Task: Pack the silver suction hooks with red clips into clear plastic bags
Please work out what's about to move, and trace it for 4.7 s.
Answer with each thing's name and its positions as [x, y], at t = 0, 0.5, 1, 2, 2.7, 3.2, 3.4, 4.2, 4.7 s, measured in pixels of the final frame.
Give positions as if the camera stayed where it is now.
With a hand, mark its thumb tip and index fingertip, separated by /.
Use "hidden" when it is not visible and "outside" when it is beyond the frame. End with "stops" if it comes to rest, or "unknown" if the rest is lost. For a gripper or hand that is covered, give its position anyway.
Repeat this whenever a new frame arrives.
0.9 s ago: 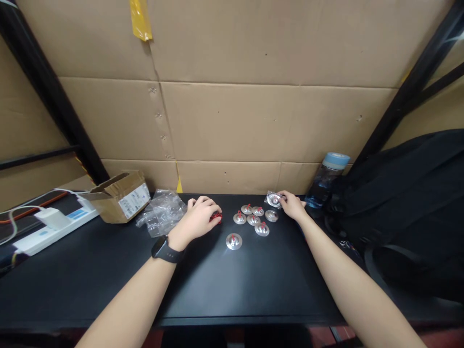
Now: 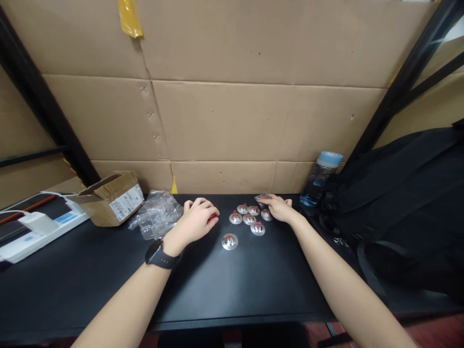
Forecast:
silver suction hook with red clip: [230, 242] [230, 242] [230, 242] [230, 242] [231, 241] [227, 239] [230, 230] [236, 215] [234, 223]
silver suction hook with red clip: [257, 228] [257, 228] [257, 228] [257, 228] [255, 230] [247, 228] [241, 225] [239, 216] [237, 224]
left hand: [217, 217]/[218, 218] [217, 219]/[218, 218] [217, 219]/[219, 218] [232, 240]/[234, 232] [232, 237]/[233, 241] [226, 232]/[224, 236] [227, 226]/[227, 229] [233, 215]/[233, 216] [232, 223]/[232, 225]
right hand: [270, 205]/[258, 201] [270, 206]/[259, 204] [274, 207]/[261, 200] [268, 213]/[260, 210] [261, 228]/[255, 230] [252, 224]/[252, 228] [249, 222]/[248, 226] [244, 216]/[243, 219] [238, 226]/[233, 217]

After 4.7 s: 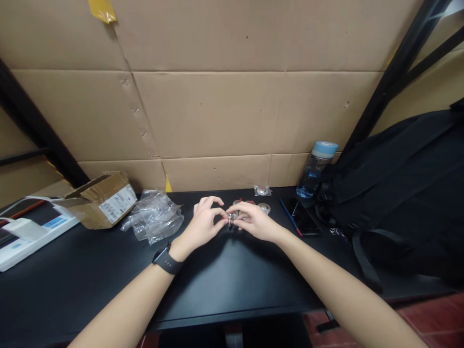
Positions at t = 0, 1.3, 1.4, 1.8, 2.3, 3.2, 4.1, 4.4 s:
silver suction hook with red clip: [229, 219] [225, 232] [225, 231] [239, 210] [250, 213] [249, 222] [243, 226] [241, 221]
silver suction hook with red clip: [232, 219] [228, 231] [228, 230] [242, 211] [252, 212] [252, 222] [246, 225] [244, 219]
small clear plastic bag: hidden [166, 201] [167, 198] [208, 198] [234, 217] [232, 216] [230, 217] [228, 215]
left hand: [227, 219]/[227, 221] [169, 210]/[167, 212] [166, 206]/[166, 209] [208, 207]/[208, 210] [224, 238]/[240, 238] [232, 247]/[245, 237] [236, 256]/[245, 237] [235, 258]/[246, 239]
right hand: [233, 222]/[227, 214] [227, 242]/[221, 228] [227, 241]/[221, 227] [241, 218]/[233, 208] [253, 220]/[244, 210] [250, 231]/[248, 227] [250, 231]/[242, 226] [244, 227]/[239, 216]

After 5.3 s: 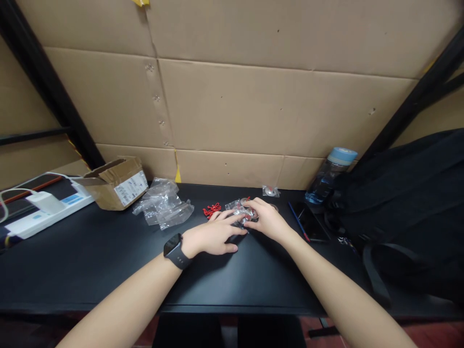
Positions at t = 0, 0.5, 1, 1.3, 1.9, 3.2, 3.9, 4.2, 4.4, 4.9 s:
silver suction hook with red clip: [245, 216] [242, 217] [242, 216] [240, 215] [240, 213] [239, 223] [258, 186] [260, 190] [258, 190] hidden
silver suction hook with red clip: [247, 216] [245, 217] [243, 216] [242, 215] [240, 213] [239, 223] [260, 186] [261, 190] [259, 190] hidden
small clear plastic bag: [239, 214] [240, 224] [241, 226] [244, 228] [242, 214] [240, 223] [256, 185] [259, 190] [257, 189] [261, 190]
left hand: [235, 250]/[249, 236] [226, 243]/[244, 241] [231, 235]/[242, 242] [233, 232]/[236, 226] [236, 216]/[232, 219] [234, 226]/[232, 225] [233, 208]/[235, 199] [229, 214]/[235, 212] [228, 215]/[232, 213] [226, 212]/[231, 209]
right hand: [246, 224]/[242, 207] [245, 226]/[239, 210] [244, 225]/[239, 209] [253, 221]/[249, 218] [247, 216]/[245, 219] [246, 226]/[239, 221] [259, 192]/[259, 185] [263, 194]/[264, 189] [265, 192]/[266, 184] [270, 212]/[268, 206]

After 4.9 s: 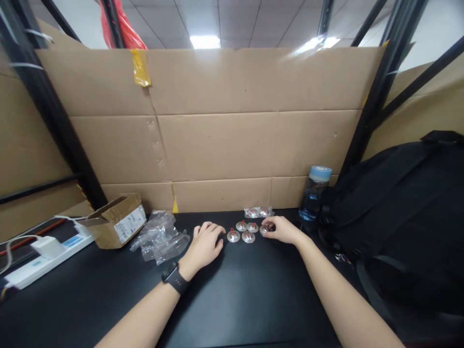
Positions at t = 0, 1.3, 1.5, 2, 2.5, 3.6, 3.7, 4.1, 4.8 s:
silver suction hook with red clip: [233, 236] [233, 239] [230, 237] [233, 231] [233, 232] [240, 233] [241, 231] [249, 221] [253, 243]
silver suction hook with red clip: [248, 237] [247, 238] [248, 235] [237, 231] [236, 232] [242, 232] [244, 230] [252, 220] [255, 242]
small clear plastic bag: hidden hidden hidden hidden hidden [166, 224] [167, 221] [220, 227] [236, 242]
left hand: [220, 240]/[225, 236] [227, 241]/[237, 235] [227, 236]/[233, 238] [228, 229]/[229, 232] [232, 231]/[233, 234] [168, 234]/[171, 231] [166, 225]/[170, 220] [213, 230]/[222, 230] [238, 267]/[248, 256]
right hand: [264, 235]/[262, 228] [255, 238]/[247, 244] [253, 235]/[248, 242] [240, 235]/[236, 230] [236, 243]/[234, 230] [240, 243]/[241, 230] [241, 242]/[242, 229] [250, 230]/[251, 219] [253, 254]/[252, 244]

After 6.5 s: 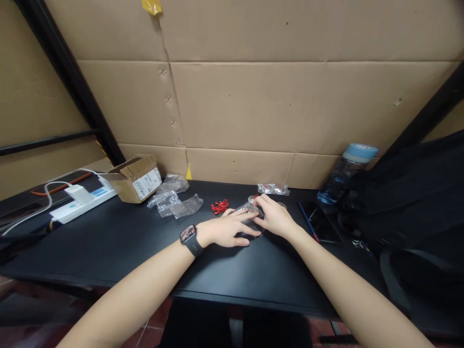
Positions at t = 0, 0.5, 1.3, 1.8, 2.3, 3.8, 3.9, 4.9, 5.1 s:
small clear plastic bag: [246, 214] [252, 218] [255, 217] [256, 215] [257, 218] [255, 214] [255, 214] [251, 210] [249, 205]
left hand: [248, 245]/[262, 237] [238, 236]/[252, 233] [248, 240]/[259, 233] [248, 243]/[260, 234] [244, 223]/[254, 213] [248, 211]/[246, 211] [248, 213]/[252, 210] [244, 213]/[249, 211] [245, 209]/[247, 204]
right hand: [254, 217]/[255, 207] [255, 211]/[257, 206] [259, 215]/[260, 207] [256, 210]/[258, 203] [272, 214]/[267, 208] [265, 215]/[266, 221] [264, 215]/[266, 219] [258, 210]/[253, 210] [256, 210]/[255, 208]

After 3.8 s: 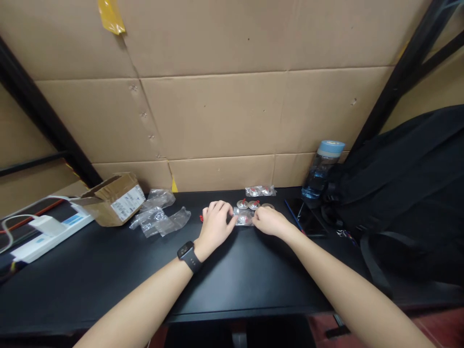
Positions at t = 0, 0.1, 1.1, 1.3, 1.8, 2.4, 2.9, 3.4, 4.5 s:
silver suction hook with red clip: [244, 219] [242, 219] [239, 215] [238, 211] [235, 207] [237, 210] [243, 190] [245, 191] hidden
silver suction hook with red clip: [245, 219] [244, 219] [240, 215] [239, 211] [237, 207] [239, 210] [243, 189] [246, 191] hidden
small clear plastic bag: [244, 218] [243, 219] [239, 215] [236, 211] [233, 207] [236, 211] [239, 189] [241, 191] [241, 194]
left hand: [236, 217]/[234, 217] [236, 219]/[240, 215] [233, 219]/[237, 216] [233, 215]/[234, 210] [229, 211]/[227, 203] [231, 215]/[230, 206] [222, 215]/[224, 197] [227, 224]/[236, 225] [232, 233]/[237, 236]
right hand: [254, 218]/[256, 223] [253, 218]/[256, 222] [245, 214]/[241, 215] [244, 215]/[242, 213] [240, 213]/[243, 209] [242, 206]/[240, 208] [245, 192]/[246, 186] [252, 187]/[253, 180] [270, 218]/[262, 208]

